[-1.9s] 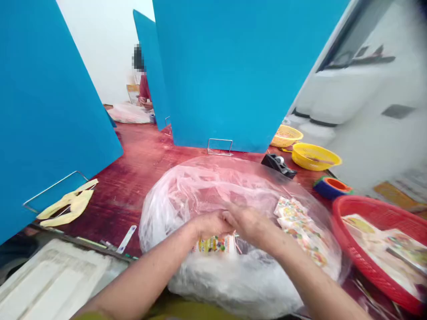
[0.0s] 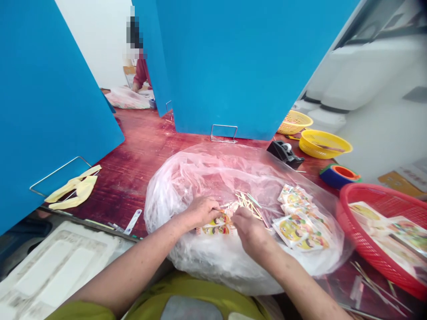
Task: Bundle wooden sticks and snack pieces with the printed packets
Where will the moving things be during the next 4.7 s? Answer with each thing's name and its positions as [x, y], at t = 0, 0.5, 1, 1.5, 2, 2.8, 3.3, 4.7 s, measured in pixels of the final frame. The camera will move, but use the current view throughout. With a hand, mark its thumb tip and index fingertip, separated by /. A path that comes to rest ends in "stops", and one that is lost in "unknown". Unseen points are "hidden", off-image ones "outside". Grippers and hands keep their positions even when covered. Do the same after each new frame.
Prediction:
printed snack packet: [222, 219] [222, 216] [223, 213] [294, 235] [304, 228] stops
right hand: [238, 224]/[231, 230] [248, 217]/[235, 210] [267, 218]/[261, 197] [314, 228]/[308, 219] [249, 206]/[245, 209] [250, 221]/[246, 201] [243, 221]/[236, 194] [236, 198]/[228, 185]

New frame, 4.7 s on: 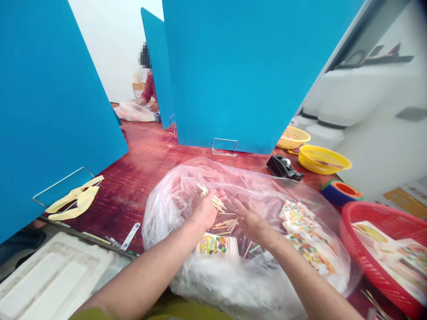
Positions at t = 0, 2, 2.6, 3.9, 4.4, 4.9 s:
printed snack packet: [218, 244] [218, 244] [217, 241] [217, 238] [213, 237] [212, 226]
bundle of wooden sticks: [213, 200] [235, 222] [247, 229] stops
left hand: [218, 188]/[218, 191] [226, 238]/[224, 232] [219, 225]/[220, 227] [224, 226]/[221, 234] [224, 224]/[222, 236] [217, 217]/[225, 219]
right hand: [237, 213]/[229, 198] [259, 230]/[252, 234] unknown

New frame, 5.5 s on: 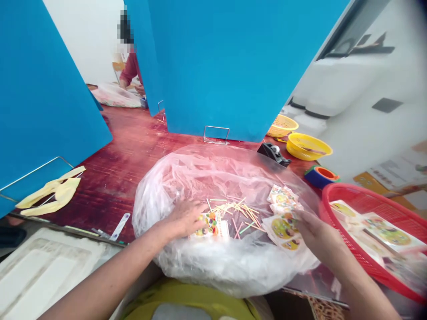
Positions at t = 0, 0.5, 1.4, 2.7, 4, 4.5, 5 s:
bundle of wooden sticks: [237, 212] [237, 212] [230, 202] [232, 209] stops
right hand: [290, 218]/[285, 210] [255, 216]/[246, 206] [235, 227]/[237, 232] [247, 227]/[235, 210] [240, 222]/[233, 196] [246, 204]/[243, 208] [244, 219]/[242, 212]

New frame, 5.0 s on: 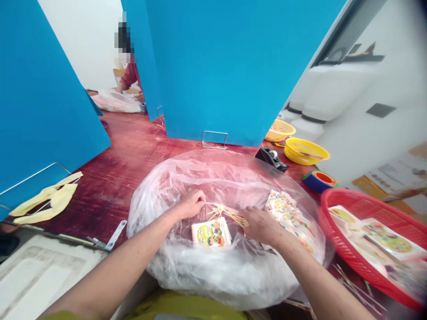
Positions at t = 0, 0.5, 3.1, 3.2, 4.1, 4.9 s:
bundle of wooden sticks: [230, 214] [227, 212] [214, 192] [214, 193] hidden [207, 194]
right hand: [243, 226]/[242, 218] [244, 218]/[245, 222] [222, 198]/[220, 204] [220, 197]/[218, 204] [239, 203]/[238, 202] [218, 211]/[213, 215]

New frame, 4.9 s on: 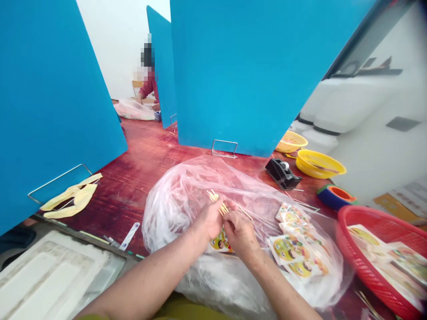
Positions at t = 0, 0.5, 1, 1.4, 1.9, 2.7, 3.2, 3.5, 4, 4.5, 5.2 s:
printed snack packet: [222, 242] [222, 242] [224, 233] [226, 227] [228, 230] [229, 226] [221, 216] [219, 215] [229, 223] [216, 206] [212, 208]
bundle of wooden sticks: [218, 203] [230, 207] hidden hidden hidden hidden hidden hidden hidden hidden hidden
left hand: [225, 197]/[227, 201] [242, 215]/[240, 224] unknown
right hand: [229, 220]/[224, 224] [241, 225]/[233, 226] [255, 240]/[249, 245] [246, 229]/[246, 238] [239, 228]/[239, 237] [248, 221]/[241, 224] [255, 209]/[252, 216] [252, 209]/[244, 201] [256, 213]/[256, 214] [220, 237]/[221, 246] [235, 205]/[231, 195]

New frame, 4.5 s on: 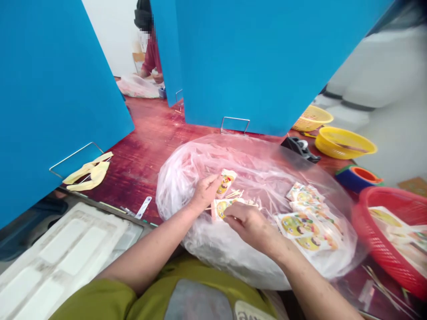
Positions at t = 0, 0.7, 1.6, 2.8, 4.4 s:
printed snack packet: [225, 183] [220, 184] [309, 228] [306, 218] [306, 218]
stack of printed packets: [224, 211] [224, 211] [224, 211] [236, 220] [198, 179]
left hand: [222, 179]/[222, 188] [214, 184]/[219, 186] [234, 225]/[236, 212] [230, 224]/[229, 213] [229, 184]/[226, 188]
right hand: [228, 212]/[228, 220] [245, 181]/[242, 171] [313, 218]/[308, 208] [251, 210]/[247, 213] [280, 180]/[277, 184]

